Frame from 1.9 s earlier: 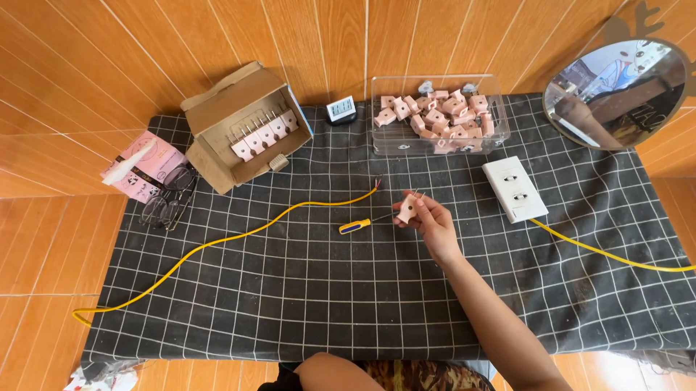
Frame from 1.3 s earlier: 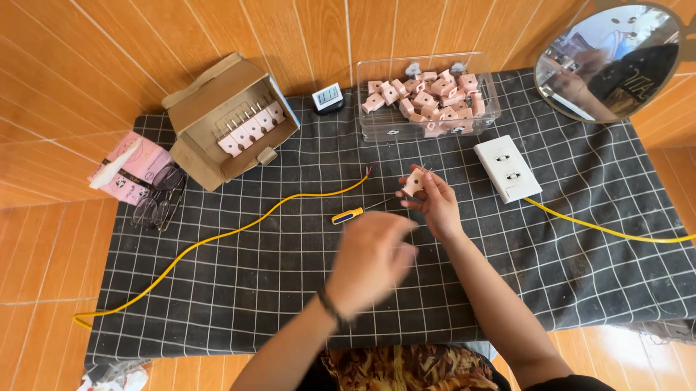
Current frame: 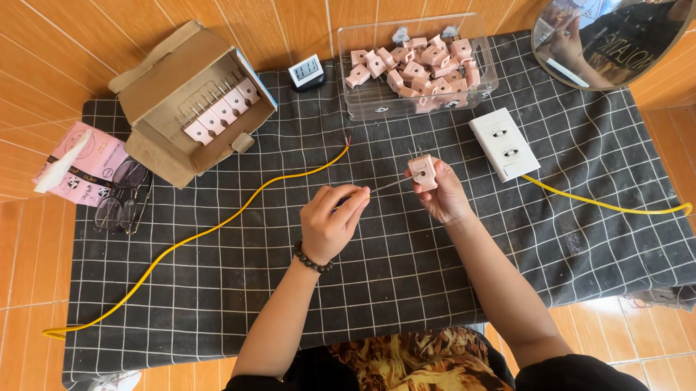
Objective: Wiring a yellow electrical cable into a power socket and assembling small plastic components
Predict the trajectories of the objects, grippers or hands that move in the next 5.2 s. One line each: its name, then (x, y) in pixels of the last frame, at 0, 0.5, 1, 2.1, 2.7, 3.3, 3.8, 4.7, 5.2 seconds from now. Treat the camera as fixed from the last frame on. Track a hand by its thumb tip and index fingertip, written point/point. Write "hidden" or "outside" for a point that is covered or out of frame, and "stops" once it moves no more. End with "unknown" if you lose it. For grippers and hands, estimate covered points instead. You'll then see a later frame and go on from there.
yellow-handled screwdriver: (368, 192) (355, 196) (347, 188) (345, 180) (345, 188) (342, 184) (343, 185) stops
pink plug casing: (423, 173) (402, 169) (400, 171) (403, 168) (400, 171) stops
left hand: (363, 197)/(371, 189) (350, 184)/(354, 192) (340, 177)/(349, 183) (344, 180)/(347, 167) (342, 180)/(347, 178) (345, 188)/(348, 172) (339, 182)/(345, 175) (342, 179)/(345, 182) (343, 181)/(344, 175)
right hand: (439, 161)/(417, 167) (404, 173)/(409, 171) (406, 167)/(406, 170) (403, 166)/(405, 170) (400, 169)/(403, 171) stops

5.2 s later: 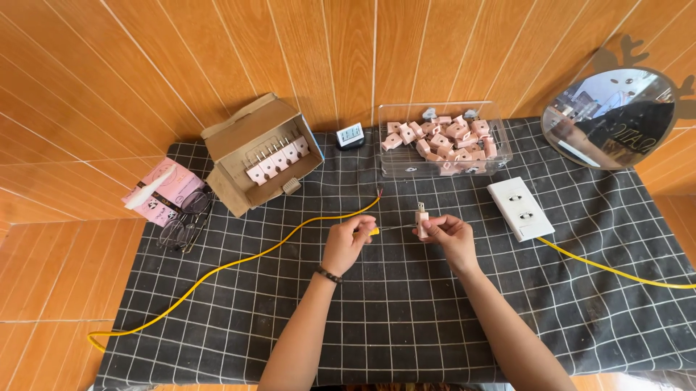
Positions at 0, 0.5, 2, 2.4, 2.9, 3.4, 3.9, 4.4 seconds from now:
yellow-handled screwdriver: (373, 231) (372, 227) (365, 225) stops
pink plug casing: (422, 224) (422, 224) (418, 226) (441, 216) (447, 218) (455, 216) stops
left hand: (373, 224)/(374, 219) (374, 230)/(376, 216) (359, 217)/(367, 221) stops
right hand: (421, 221)/(425, 224) (421, 220)/(424, 223) (422, 220)/(412, 220) (445, 210)/(435, 213) (452, 211)/(461, 205) (459, 214)/(462, 199) (447, 224)/(449, 216) (415, 238)/(406, 226)

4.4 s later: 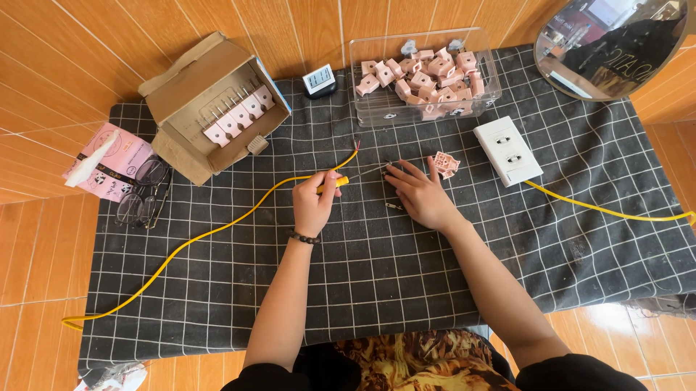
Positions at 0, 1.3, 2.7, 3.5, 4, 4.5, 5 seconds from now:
yellow-handled screwdriver: (341, 181) (342, 180) (358, 190) stops
metal plug prong: (386, 173) (393, 187) (415, 177) (409, 179) stops
left hand: (333, 172)/(342, 176) (332, 172)/(341, 176) (362, 190)/(364, 180) (358, 187)/(361, 183) (360, 191)/(363, 180) (358, 189)/(362, 175) (356, 185)/(356, 178)
right hand: (398, 191)/(388, 179) (397, 188)/(395, 184) (422, 173)/(418, 172) (407, 178)/(409, 177) stops

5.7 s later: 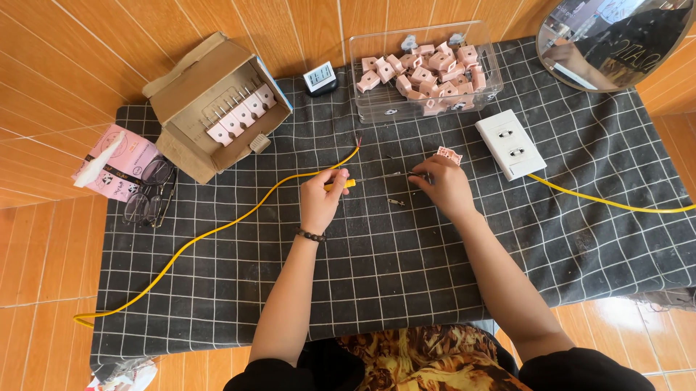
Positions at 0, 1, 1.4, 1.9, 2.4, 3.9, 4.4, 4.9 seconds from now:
yellow-handled screwdriver: (349, 184) (347, 188) (360, 186) (364, 187) (354, 184) (357, 186) (357, 188) (346, 179)
metal plug prong: (400, 174) (385, 159) stops
metal plug prong: (397, 202) (413, 168) (414, 171) (414, 176) (414, 175) (414, 175) (414, 175) (416, 169)
left hand: (345, 171)/(348, 175) (355, 180)/(354, 174) (365, 186)/(364, 177) (360, 189)/(366, 186) (362, 190)/(362, 177) (360, 190)/(363, 172) (357, 192)/(362, 178) (350, 180)/(346, 173)

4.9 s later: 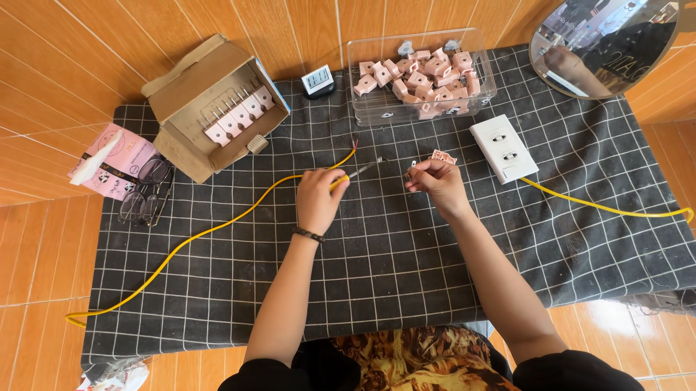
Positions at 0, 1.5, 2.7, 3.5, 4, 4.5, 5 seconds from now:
metal plug prong: (411, 171) (401, 178) stops
yellow cable with stripped end: (216, 227) (227, 244) (228, 237) (232, 244) stops
left hand: (346, 181)/(343, 174) (371, 196)/(383, 181) (370, 211)/(385, 201) (339, 179)/(345, 170) (344, 186)/(348, 185) (348, 195)/(352, 191) (341, 191)/(345, 183)
right hand: (411, 172)/(411, 169) (408, 177)/(406, 175) (402, 183)/(401, 178) stops

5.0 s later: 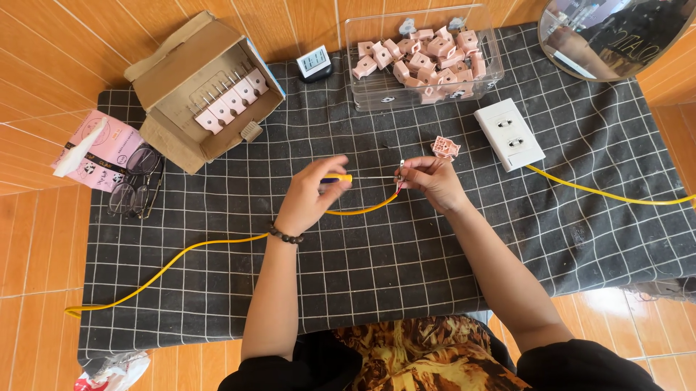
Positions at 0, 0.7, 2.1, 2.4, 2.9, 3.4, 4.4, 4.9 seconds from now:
yellow-handled screwdriver: (345, 177) (338, 173) (318, 174) (318, 174) (318, 174) (318, 174) (342, 180) (342, 181)
metal plug prong: hidden hidden (411, 156) (408, 157) (405, 160) (406, 161) (397, 169) (395, 170)
metal plug prong: (400, 171) (403, 168) (398, 145) (401, 152) (399, 155) (401, 153) (397, 157) (396, 158)
left hand: (341, 180)/(345, 171) (335, 176)/(345, 175) (375, 192)/(374, 191) (375, 197)/(375, 195) (370, 193)/(372, 195) (370, 195)/(369, 194) (342, 172)/(343, 175) (340, 172)/(343, 177)
right hand: (403, 172)/(403, 165) (406, 169)/(402, 165) (411, 155)/(411, 154) (412, 155)/(411, 154) (411, 157)/(409, 156) (408, 160)/(402, 159) (400, 164)/(396, 163) (397, 167)/(394, 166)

